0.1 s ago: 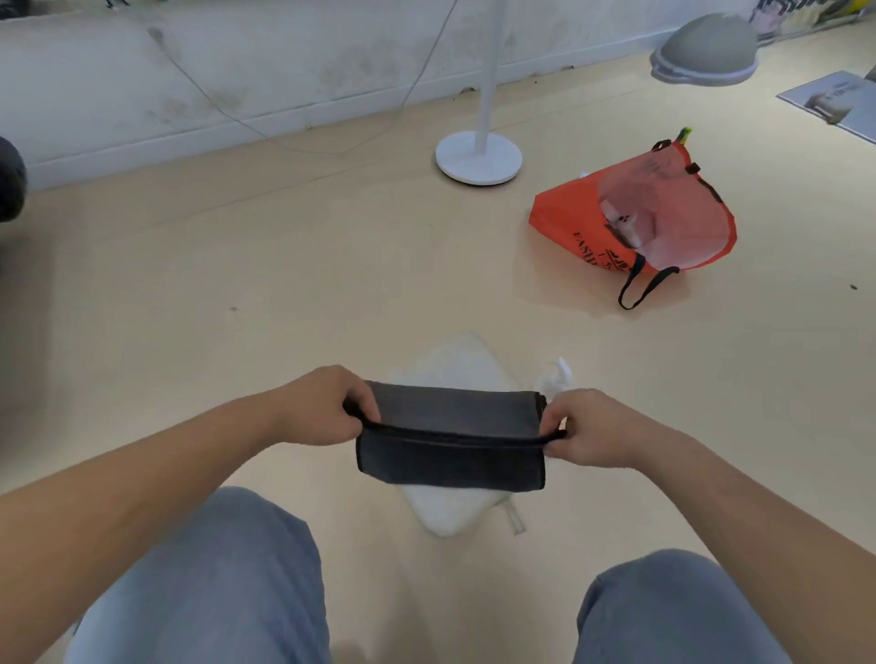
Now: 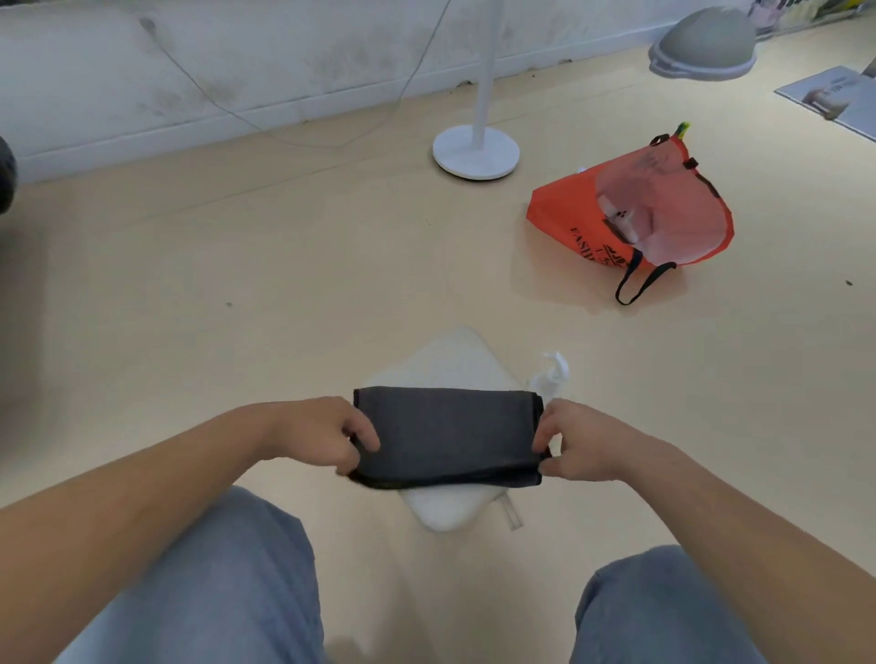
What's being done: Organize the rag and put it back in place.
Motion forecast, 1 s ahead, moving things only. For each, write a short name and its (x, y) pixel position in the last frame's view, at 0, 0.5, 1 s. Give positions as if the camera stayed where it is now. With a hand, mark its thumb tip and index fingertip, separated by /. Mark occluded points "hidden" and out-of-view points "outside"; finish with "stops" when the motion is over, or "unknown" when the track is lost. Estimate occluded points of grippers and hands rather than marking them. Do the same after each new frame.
dark gray rag: (448, 435) (447, 442) (442, 411)
left hand: (346, 460)/(378, 454) (381, 430)/(370, 425) (429, 353)/(421, 340)
right hand: (541, 466)/(543, 468) (516, 437)/(520, 427) (497, 432)/(492, 422)

